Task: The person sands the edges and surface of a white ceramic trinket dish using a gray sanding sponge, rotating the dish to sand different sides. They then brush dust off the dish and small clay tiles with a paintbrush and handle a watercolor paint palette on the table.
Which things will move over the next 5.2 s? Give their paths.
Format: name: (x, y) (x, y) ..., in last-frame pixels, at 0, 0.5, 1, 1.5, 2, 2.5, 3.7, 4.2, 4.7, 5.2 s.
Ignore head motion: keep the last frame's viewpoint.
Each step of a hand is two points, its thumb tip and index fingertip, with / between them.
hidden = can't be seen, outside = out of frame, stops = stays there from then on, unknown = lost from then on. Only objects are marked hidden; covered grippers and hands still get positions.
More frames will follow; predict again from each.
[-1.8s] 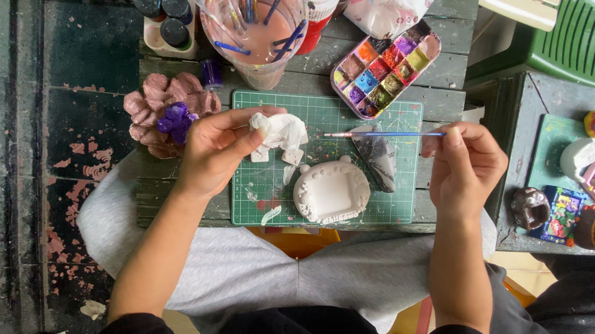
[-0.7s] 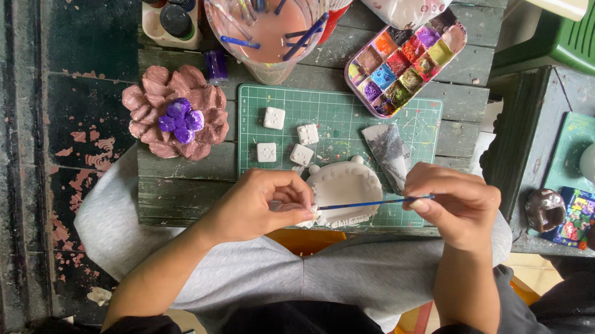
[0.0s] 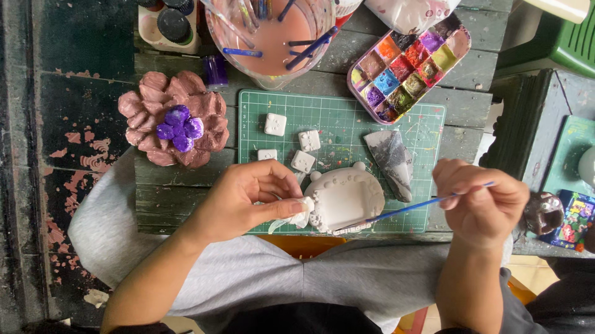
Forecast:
thin blue paintbrush: (409, 209) (358, 219) (332, 230) (323, 263) (327, 268) (330, 274) (367, 248) (364, 229) (359, 228) (355, 220)
crumpled white tissue: (296, 213) (316, 223) (314, 242) (297, 268) (297, 288) (288, 275) (286, 231) (294, 242) (289, 244) (289, 243)
left hand: (298, 213)/(297, 196) (308, 226)/(318, 205) (317, 245)/(329, 221) (310, 275)/(317, 250) (316, 291)/(306, 260) (304, 285)/(296, 259) (293, 231)/(284, 211) (299, 244)/(297, 216) (300, 245)/(297, 218) (296, 241)/(289, 219)
right hand: (480, 192)/(458, 194) (403, 196)/(391, 200) (360, 204)/(352, 205) (340, 272)/(340, 261) (313, 298)/(326, 284) (359, 286)/(369, 272) (421, 254)/(413, 241) (407, 233)/(401, 223) (398, 232)/(396, 222) (384, 216)/(379, 208)

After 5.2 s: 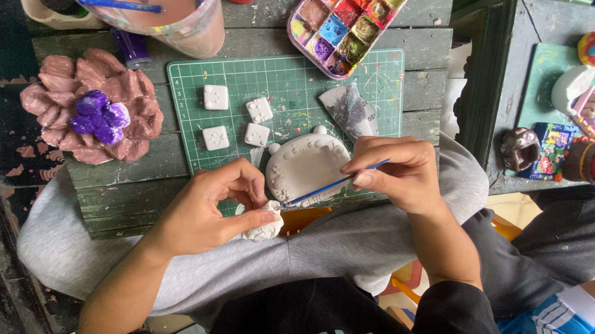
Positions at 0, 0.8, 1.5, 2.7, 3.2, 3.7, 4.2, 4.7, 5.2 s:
thin blue paintbrush: (327, 187) (326, 175) (350, 166) (349, 170) (342, 170) (357, 184) (285, 227) (298, 224) (310, 222)
crumpled white tissue: (263, 223) (261, 216) (267, 211) (272, 205) (267, 204) (258, 195) (292, 206) (296, 213) (291, 230)
left hand: (271, 219)/(259, 198) (265, 211)/(255, 191) (271, 209)/(257, 183) (275, 206)/(264, 172) (273, 204)/(256, 178) (256, 194)/(239, 166) (287, 200)/(275, 181) (289, 227)/(293, 207) (297, 242)/(286, 227)
right hand: (356, 178)/(350, 171) (363, 161)/(348, 161) (409, 140)/(395, 145) (397, 152)/(386, 156) (377, 154)/(372, 154) (387, 159)/(376, 161) (313, 206)/(298, 190) (314, 220)/(306, 207) (303, 238)/(310, 227)

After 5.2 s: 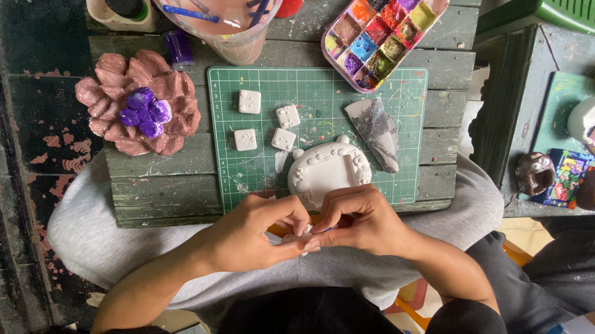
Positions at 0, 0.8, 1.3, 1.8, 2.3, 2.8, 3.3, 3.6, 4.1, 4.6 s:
thin blue paintbrush: (324, 229) (337, 226) (345, 220) (371, 190) (369, 193) (364, 189) (440, 154) (436, 139) (452, 171) (410, 163)
crumpled white tissue: (306, 236) (303, 234) (303, 231) (295, 221) (296, 216) (286, 217) (278, 146) (302, 98) (310, 60) (310, 60)
left hand: (310, 248)/(301, 231) (309, 247)/(294, 228) (306, 245)/(285, 225) (294, 233)/(272, 212) (294, 228)/(277, 204) (293, 212)/(285, 203) (279, 159)/(261, 148) (294, 106)/(295, 101) (288, 176)/(277, 155) (303, 209)/(292, 147)
right hand: (316, 245)/(323, 235) (355, 227)/(365, 220) (374, 215)/(387, 209) (420, 178)/(435, 183) (416, 179)/(431, 184) (400, 180)/(420, 183) (508, 123)/(487, 138) (521, 101)/(483, 126) (564, 176)/(516, 171) (328, 217)/(315, 152)

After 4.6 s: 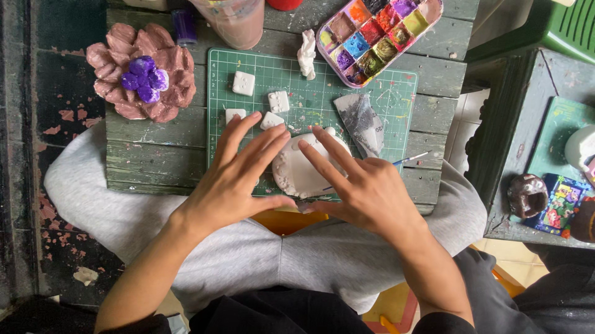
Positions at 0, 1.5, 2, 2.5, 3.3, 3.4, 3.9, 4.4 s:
thin blue paintbrush: (395, 163) (392, 179) (400, 169) (435, 136) (403, 118) (413, 118) (418, 123) (407, 128)
small white square clay tile: (271, 122) (306, 216) (302, 222) (266, 135) hidden hidden hidden hidden
pink multicolor paint palette: (379, 32) (379, 32) (379, 32) (379, 32) (379, 32) (378, 32) (374, 48) (355, 73)
left hand: (289, 199)/(282, 135) (314, 240)/(297, 238) (308, 248)/(301, 229) (273, 148)/(270, 120) (354, 86)/(330, 1) (361, 93)/outside (346, 103)/(327, 1) (326, 149)/(299, 40)
right hand: (312, 211)/(305, 142) (322, 213)/(345, 145) (342, 170)/(346, 147) (344, 112)/(363, 95) (369, 114)/(392, 107) (382, 112)/(402, 110) (389, 110)/(406, 104) (376, 125)/(396, 106)

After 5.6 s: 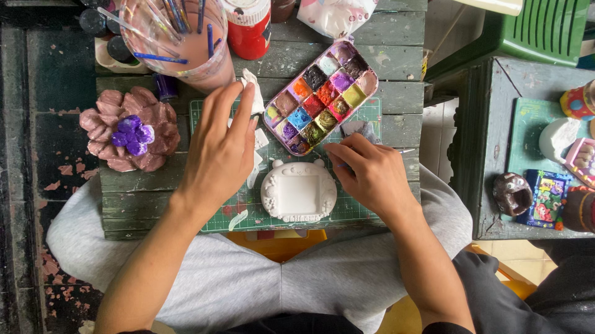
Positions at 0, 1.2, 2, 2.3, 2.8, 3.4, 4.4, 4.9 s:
thin blue paintbrush: (402, 152) (400, 180) (381, 179) (390, 188) (401, 191) (358, 147) (349, 198) (369, 196)
small white paint bottle: hidden hidden hidden hidden hidden (179, 36) (119, 54) (84, 64)
left hand: (253, 124)/(250, 88) (242, 167)/(244, 176) (230, 175)/(223, 187) (233, 175)/(228, 187) (243, 168)/(246, 175) (228, 154)/(235, 162) (180, 58)/(158, 29) (82, 86)/(16, 37)
right hand: (332, 158)/(327, 150) (477, 144)/(415, 158) (453, 134)/(400, 154) (445, 134)/(399, 145) (476, 131)/(423, 144) (349, 142)/(347, 135) (297, 220)/(305, 203) (316, 208)/(326, 195)

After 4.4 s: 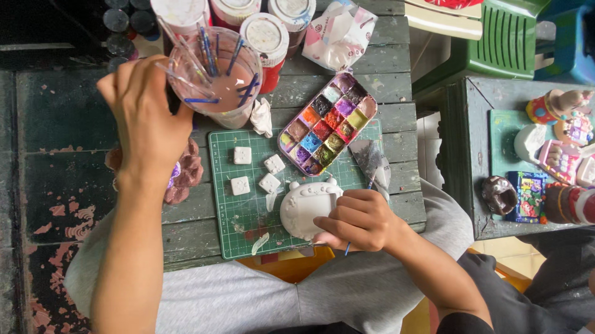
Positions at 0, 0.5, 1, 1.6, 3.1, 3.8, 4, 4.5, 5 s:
thin blue paintbrush: (361, 210) (379, 206) (374, 205) (351, 210) (391, 172) (382, 167) (381, 168) (374, 172) (372, 173)
small white paint bottle: (143, 93) (112, 104) (227, 194) (273, 226) (196, 174) (205, 175) (203, 180) stops
left hand: (191, 93)/(172, 68) (109, 124)/(50, 83) (231, 194)/(238, 162) (289, 256)/(282, 221) (216, 185)/(190, 153) (221, 186)/(199, 157) (220, 193)/(200, 161) (284, 222)/(282, 199) (296, 198)/(301, 175)
right hand: (313, 236)/(319, 218) (330, 222)/(338, 209) (324, 219)/(331, 207) (299, 242)/(296, 200) (335, 174)/(340, 147) (321, 182)/(331, 145) (329, 169)/(335, 151) (331, 177)/(322, 161) (328, 180)/(321, 163)

